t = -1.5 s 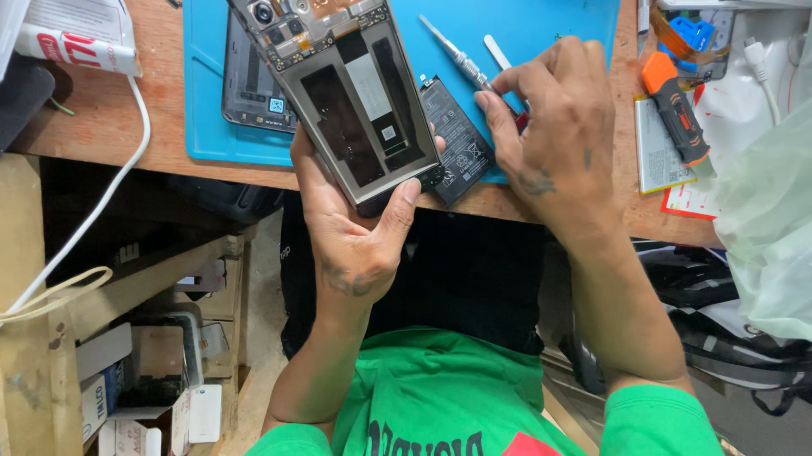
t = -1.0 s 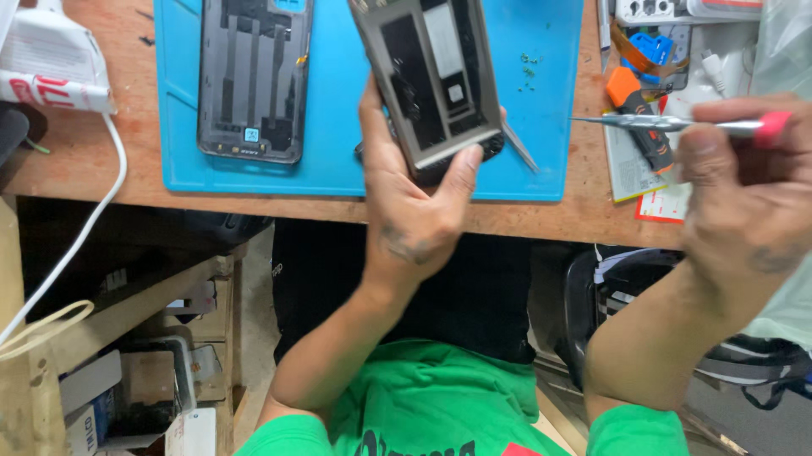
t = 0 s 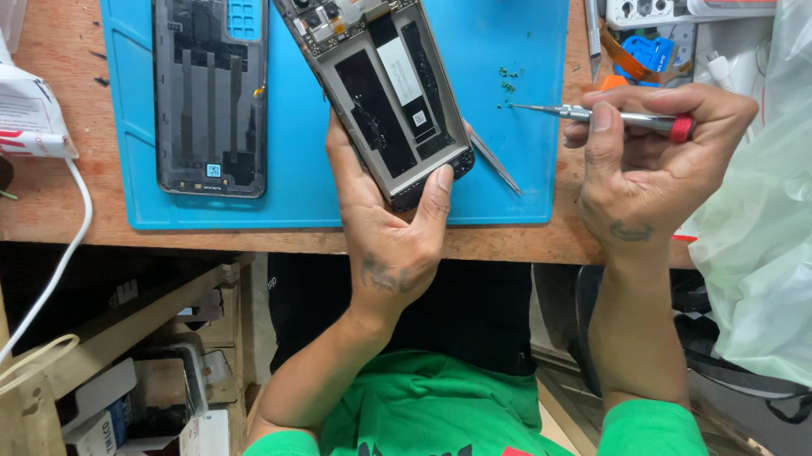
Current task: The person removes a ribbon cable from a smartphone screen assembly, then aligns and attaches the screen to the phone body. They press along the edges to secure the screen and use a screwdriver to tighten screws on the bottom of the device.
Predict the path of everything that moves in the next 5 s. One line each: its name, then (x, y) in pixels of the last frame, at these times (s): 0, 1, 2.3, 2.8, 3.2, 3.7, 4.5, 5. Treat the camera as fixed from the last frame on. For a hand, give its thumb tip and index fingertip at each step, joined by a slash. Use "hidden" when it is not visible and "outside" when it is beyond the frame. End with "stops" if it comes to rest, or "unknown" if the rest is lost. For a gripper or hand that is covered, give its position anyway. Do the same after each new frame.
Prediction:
opened smartphone body: (378, 86) (384, 92) (383, 93) (391, 97) (394, 100) stops
silver screwdriver with red cap: (606, 117) (571, 209) (563, 217) (561, 211) (559, 200) (549, 211) (546, 207) (547, 198)
left hand: (448, 168)/(363, 99) (440, 173)/(369, 92) (437, 173)/(364, 97) (440, 183)/(346, 105) (441, 189)/(352, 112) (443, 190)/(357, 113) (440, 185)/(361, 113) (443, 185)/(364, 112)
right hand: (604, 111)/(660, 113) (565, 206)/(632, 225) (555, 209)/(620, 232) (555, 213)/(620, 213) (559, 207)/(612, 161) (543, 194)/(573, 159) (539, 187)/(565, 166) (536, 201)/(571, 184)

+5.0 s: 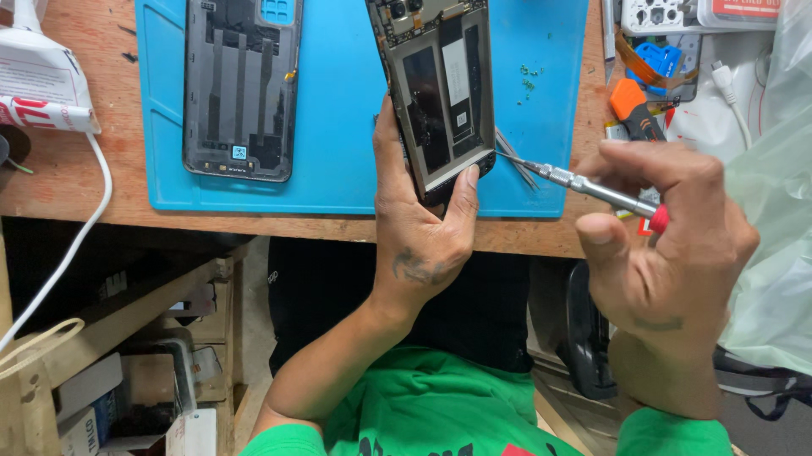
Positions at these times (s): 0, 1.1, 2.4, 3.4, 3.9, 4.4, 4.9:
opened smartphone body: (435, 84) (442, 82) (433, 84) (411, 81) stops
silver screwdriver with red cap: (584, 186) (581, 202) (658, 172) (619, 133) (616, 190) (605, 190) (604, 198)
left hand: (475, 172)/(402, 94) (476, 173)/(402, 94) (474, 171)/(399, 91) (457, 172)/(395, 90) stops
right hand: (572, 189)/(609, 172) (552, 197)/(614, 193) (588, 169)/(674, 153) (597, 138)/(660, 127) (595, 187)/(674, 180) (583, 185)/(656, 181) (579, 194)/(661, 194)

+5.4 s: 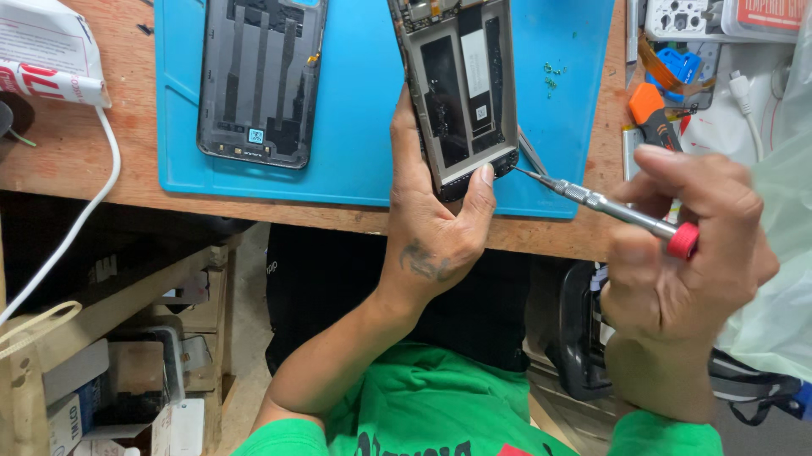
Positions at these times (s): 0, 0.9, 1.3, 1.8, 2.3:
opened smartphone body: (454, 77) (477, 81) (477, 75) (482, 77) (467, 78)
silver screwdriver with red cap: (605, 205) (593, 212) (576, 219) (584, 213) (620, 219)
left hand: (486, 172)/(415, 82) (492, 172)/(433, 86) (489, 169)/(432, 85) (491, 172)/(435, 87) (490, 174)/(424, 82)
right hand: (592, 203)/(651, 173) (580, 200)/(612, 173) (564, 217)/(576, 186) (573, 208)/(590, 190) (600, 207)/(622, 202)

